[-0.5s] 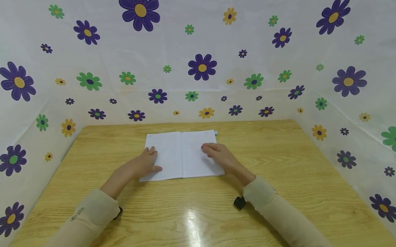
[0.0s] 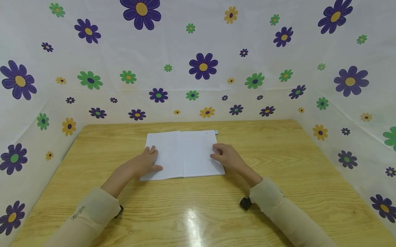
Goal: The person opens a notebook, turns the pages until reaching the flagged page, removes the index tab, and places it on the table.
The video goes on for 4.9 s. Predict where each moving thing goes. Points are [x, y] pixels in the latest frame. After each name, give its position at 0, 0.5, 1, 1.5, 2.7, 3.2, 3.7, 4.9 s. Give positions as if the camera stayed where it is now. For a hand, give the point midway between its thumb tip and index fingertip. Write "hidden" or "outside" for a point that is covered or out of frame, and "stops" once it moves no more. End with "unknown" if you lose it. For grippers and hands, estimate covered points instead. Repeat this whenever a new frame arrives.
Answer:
right hand: [212, 150] [212, 154] [211, 154] [211, 155] [216, 143] [216, 142] [208, 141] [193, 137]

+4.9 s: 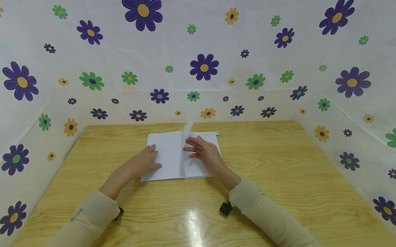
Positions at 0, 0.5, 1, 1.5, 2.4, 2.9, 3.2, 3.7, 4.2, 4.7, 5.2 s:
left hand: [162, 156] [152, 139] [155, 142] [164, 159] stops
right hand: [193, 138] [186, 142] [180, 148] unknown

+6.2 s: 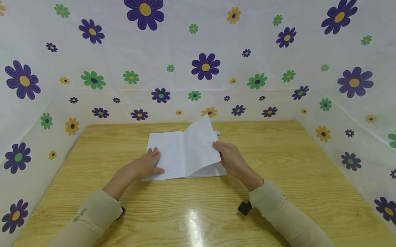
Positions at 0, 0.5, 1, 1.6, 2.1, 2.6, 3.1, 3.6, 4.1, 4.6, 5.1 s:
right hand: [212, 143] [207, 141] [201, 138] [193, 140] [189, 143] [185, 141] [181, 146] [179, 149] [189, 145] [209, 149] [214, 154]

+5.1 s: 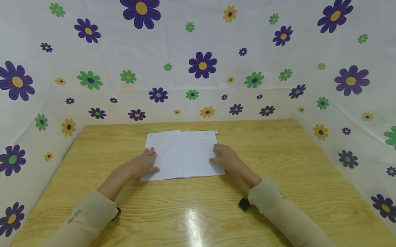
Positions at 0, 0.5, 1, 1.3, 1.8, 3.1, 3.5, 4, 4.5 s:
right hand: [213, 153] [211, 155] [212, 155] [212, 156] [210, 153] [212, 140] [207, 139] [200, 139] [194, 141]

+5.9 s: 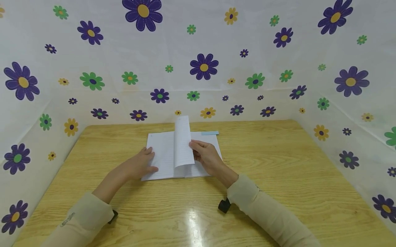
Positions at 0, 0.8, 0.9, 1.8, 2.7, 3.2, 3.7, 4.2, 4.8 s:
right hand: [191, 142] [188, 143] [187, 142] [182, 148] [187, 147] [205, 143] [218, 139] [224, 135] [219, 131]

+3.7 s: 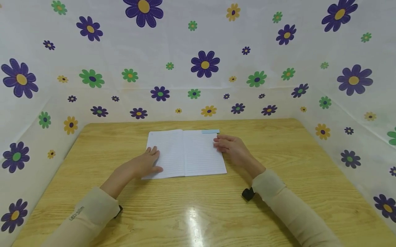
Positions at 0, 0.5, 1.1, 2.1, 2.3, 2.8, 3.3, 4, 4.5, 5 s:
light blue index tab: [211, 131] [211, 131] [211, 131] [210, 132] [211, 132] [211, 131] [210, 130] [211, 129] [212, 125] [214, 124]
right hand: [218, 137] [224, 133] [220, 130] [217, 131] [217, 130] [217, 130] [216, 128] [216, 127] [218, 125] [221, 125]

